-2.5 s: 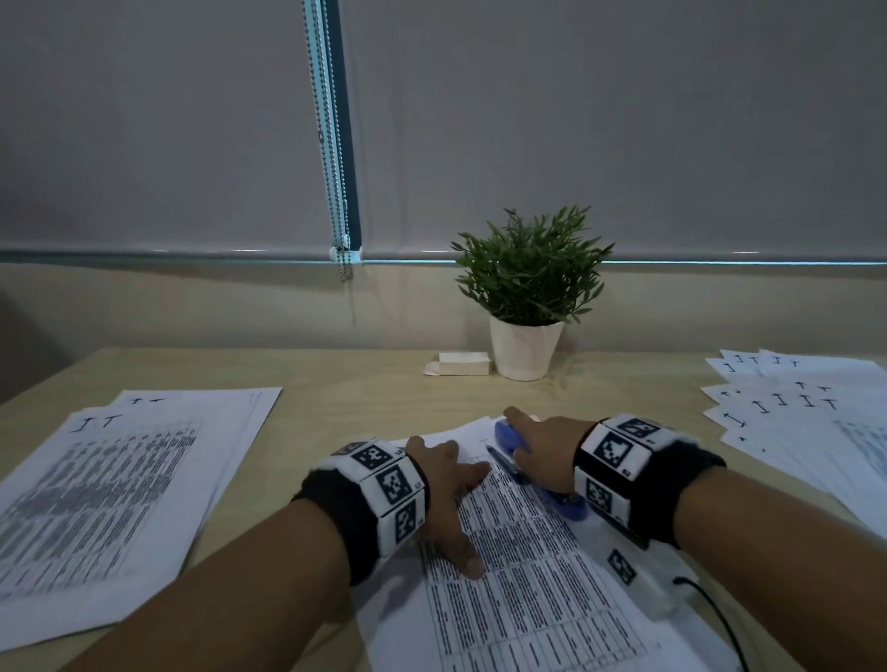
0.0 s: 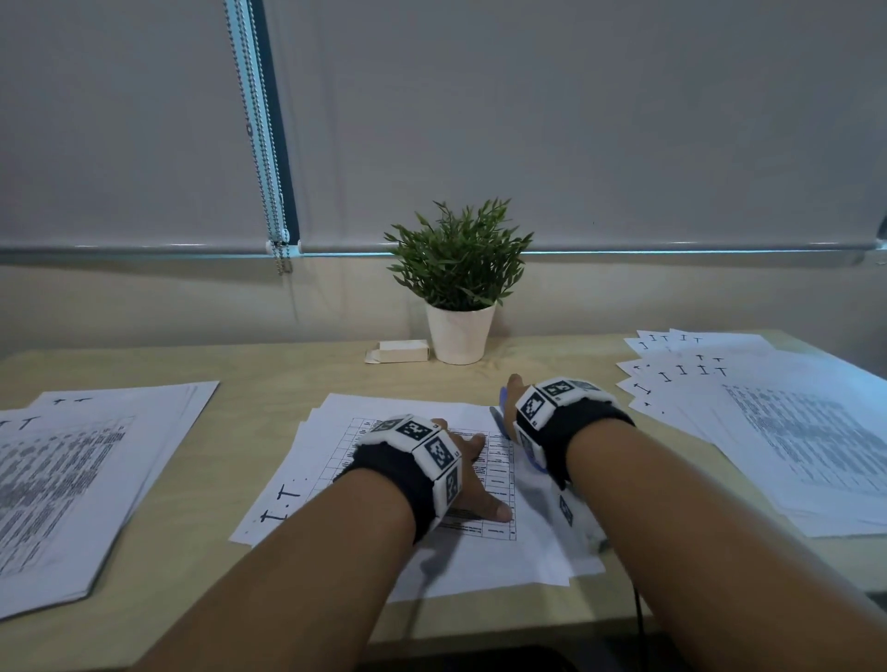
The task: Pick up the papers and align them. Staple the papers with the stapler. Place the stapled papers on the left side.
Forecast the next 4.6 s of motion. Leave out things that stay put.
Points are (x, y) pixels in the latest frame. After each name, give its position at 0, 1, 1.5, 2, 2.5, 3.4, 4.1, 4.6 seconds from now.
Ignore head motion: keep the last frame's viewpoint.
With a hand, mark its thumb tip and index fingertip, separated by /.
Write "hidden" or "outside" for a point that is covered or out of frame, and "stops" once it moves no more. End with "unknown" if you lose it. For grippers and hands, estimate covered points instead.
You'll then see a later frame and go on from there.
blue stapler: (502, 414) (514, 386) hidden hidden hidden hidden hidden hidden
set of printed sheets marked I.T.: (423, 492) (420, 487) (420, 487) (420, 487) (420, 487) hidden (359, 264) (408, 346)
left hand: (508, 517)/(482, 432) (428, 404)/(431, 403) (319, 395)/(330, 399) unknown
right hand: (507, 414)/(511, 416) (503, 378)/(480, 341) (575, 374)/(584, 345) unknown

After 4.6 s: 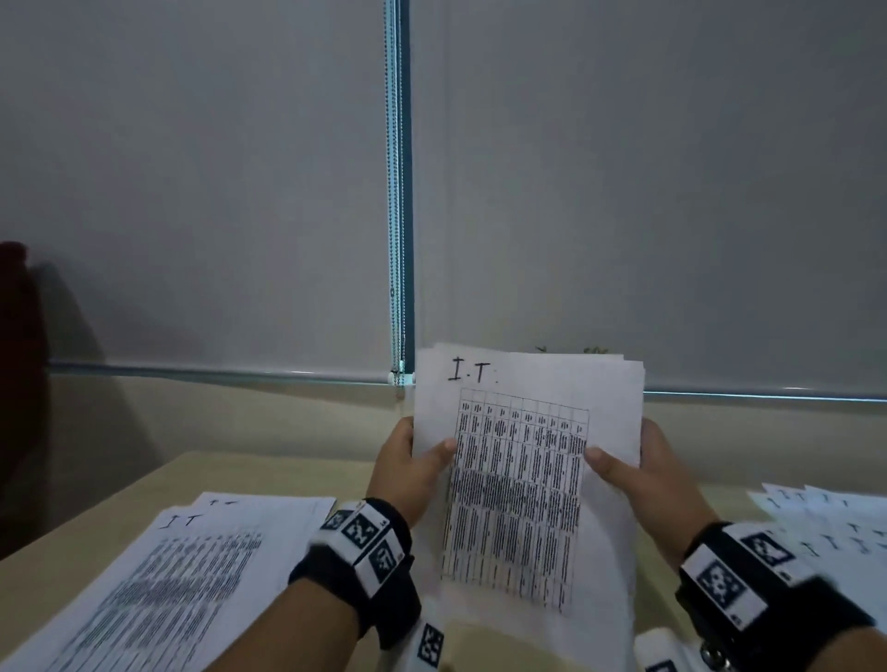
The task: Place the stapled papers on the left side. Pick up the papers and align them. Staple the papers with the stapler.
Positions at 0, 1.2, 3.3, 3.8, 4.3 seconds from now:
blue stapler: hidden (704, 430) hidden hidden (747, 593)
set of printed sheets marked I.T.: (524, 496) (553, 474) hidden hidden (204, 577)
left hand: (451, 437)/(448, 422) (479, 398)/(489, 401) unknown
right hand: (569, 439)/(595, 408) (668, 436)/(689, 461) unknown

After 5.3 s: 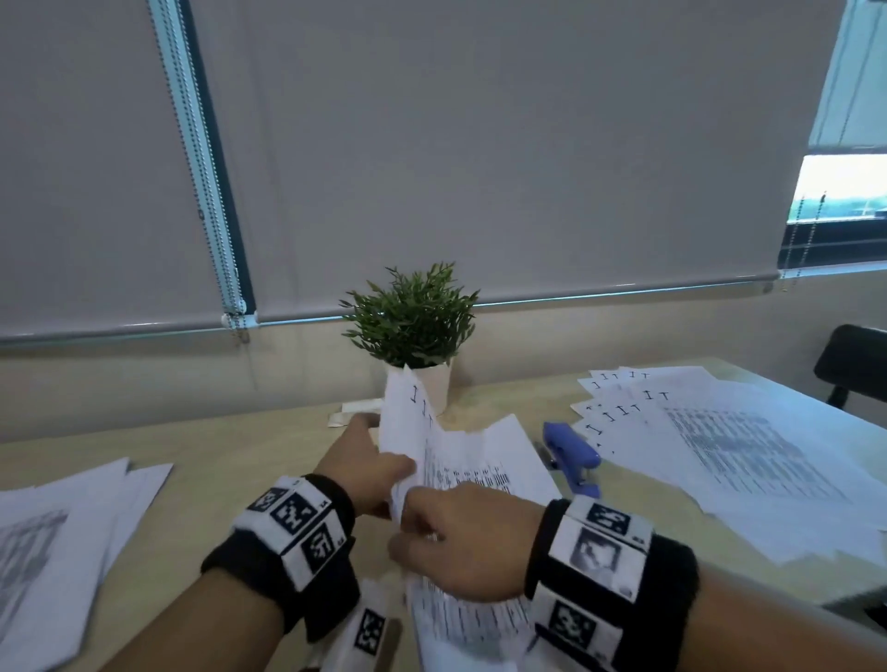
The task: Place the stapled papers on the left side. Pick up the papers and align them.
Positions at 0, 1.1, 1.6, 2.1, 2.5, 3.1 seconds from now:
blue stapler: (570, 456) (517, 441) (447, 474) (419, 454) (481, 460) (491, 520)
set of printed sheets marked I.T.: (471, 506) (432, 557) (431, 568) (434, 574) (397, 555) (376, 566)
left hand: (416, 458)/(396, 423) (412, 563)/(399, 488) (422, 571)/(423, 484) (417, 575)/(422, 487) (418, 543)/(360, 490) (464, 566)/(430, 487)
right hand: (390, 537)/(417, 539) (500, 420)/(518, 418) (430, 447)/(451, 459) (411, 431)/(414, 428) (463, 438)/(475, 443) (485, 489)/(486, 495)

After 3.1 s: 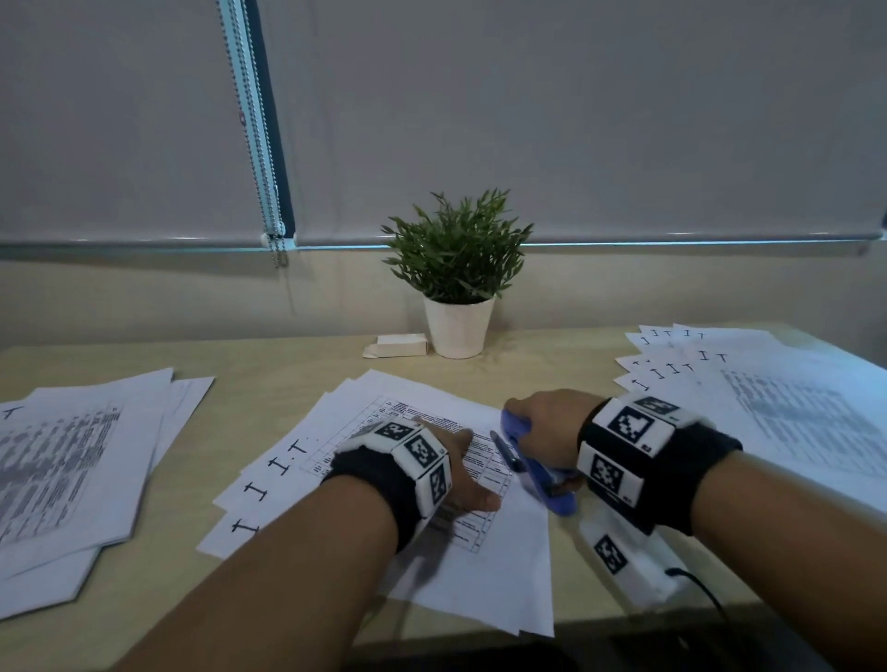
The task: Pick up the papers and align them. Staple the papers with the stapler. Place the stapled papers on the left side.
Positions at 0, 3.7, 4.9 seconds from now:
set of printed sheets marked I.T.: (409, 492) hidden (380, 286)

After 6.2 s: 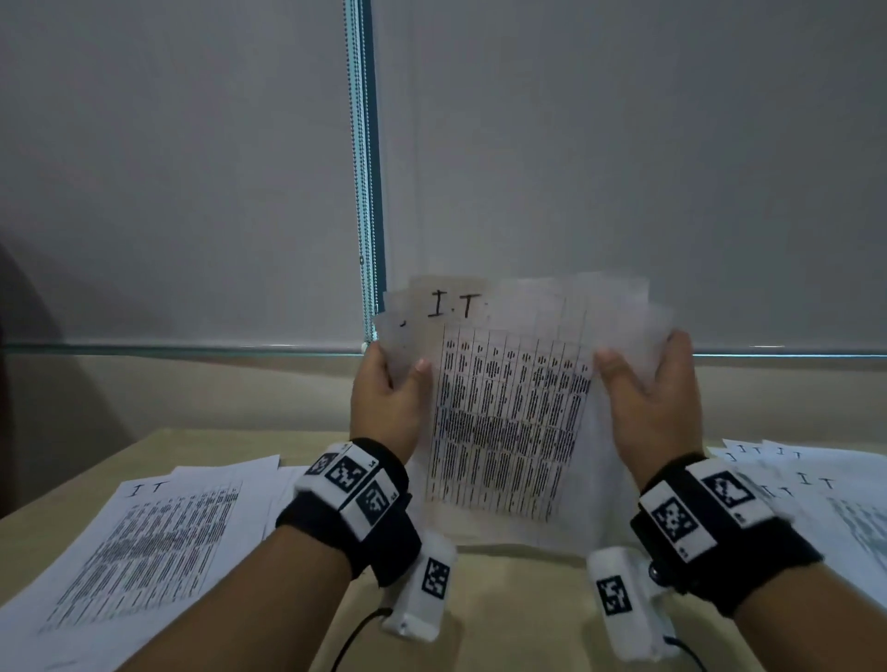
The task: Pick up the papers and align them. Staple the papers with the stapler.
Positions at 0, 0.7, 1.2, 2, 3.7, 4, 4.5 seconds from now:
blue stapler: hidden hidden (668, 497) (726, 295) (696, 528) stops
set of printed sheets marked I.T.: (513, 418) (504, 438) (500, 435) (519, 433) hidden hidden hidden
left hand: (427, 355)/(418, 338) (425, 368)/(427, 358) (418, 369)/(425, 361) (443, 361)/(453, 360) unknown
right hand: (602, 346)/(622, 336) (589, 386)/(600, 361) (659, 458)/(645, 447) (682, 294)/(679, 290) unknown

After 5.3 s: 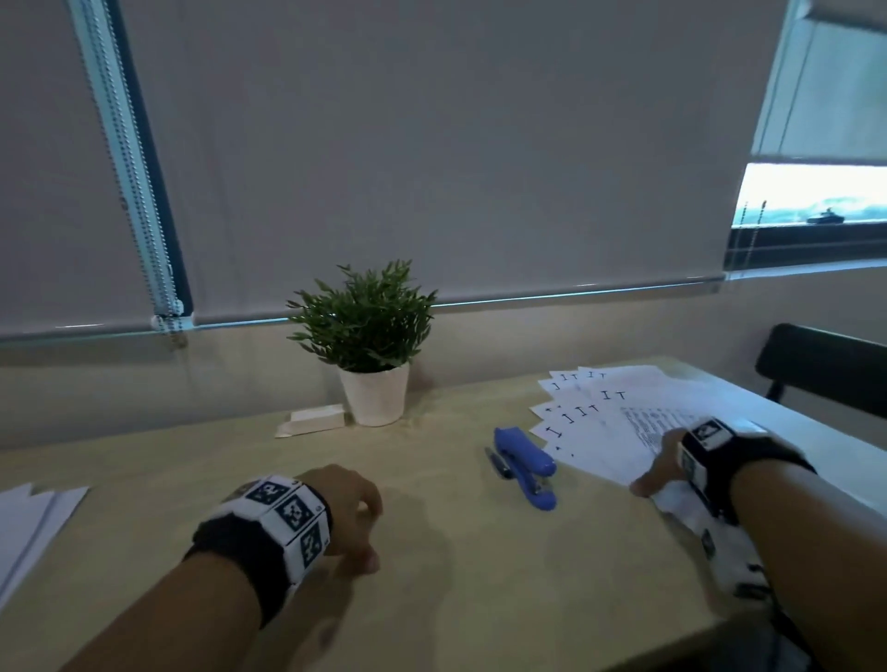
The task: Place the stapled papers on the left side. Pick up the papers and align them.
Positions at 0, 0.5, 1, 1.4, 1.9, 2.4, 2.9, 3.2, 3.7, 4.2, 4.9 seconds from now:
blue stapler: (524, 464) (524, 464) (524, 464) (524, 464) (524, 464) (473, 450) (384, 513) (366, 493) (344, 471) (416, 499) (402, 504)
set of printed sheets marked I.T.: (679, 432) (645, 425) (455, 412) (414, 547) (362, 613) (363, 612) (364, 624) (366, 628) (363, 623) (336, 578) (304, 579)
left hand: (385, 559)/(385, 507) (384, 559)/(386, 505) (392, 443)/(369, 472) (269, 534)/(263, 487) (332, 591)/(340, 520) (336, 629)/(348, 511) (347, 629)/(355, 506) (345, 625)/(349, 505) (343, 618)/(344, 504) (327, 569)/(254, 532) (398, 584)/(375, 503)
right hand: (622, 479)/(663, 454) (672, 483)/(681, 473) (445, 468)/(456, 431) (324, 592)/(346, 548) (396, 555)/(389, 521) (471, 434)/(479, 417) (381, 503)/(388, 486) (375, 500)/(377, 463) (357, 476)/(365, 431) (419, 473)/(424, 454) (409, 497)/(405, 468)

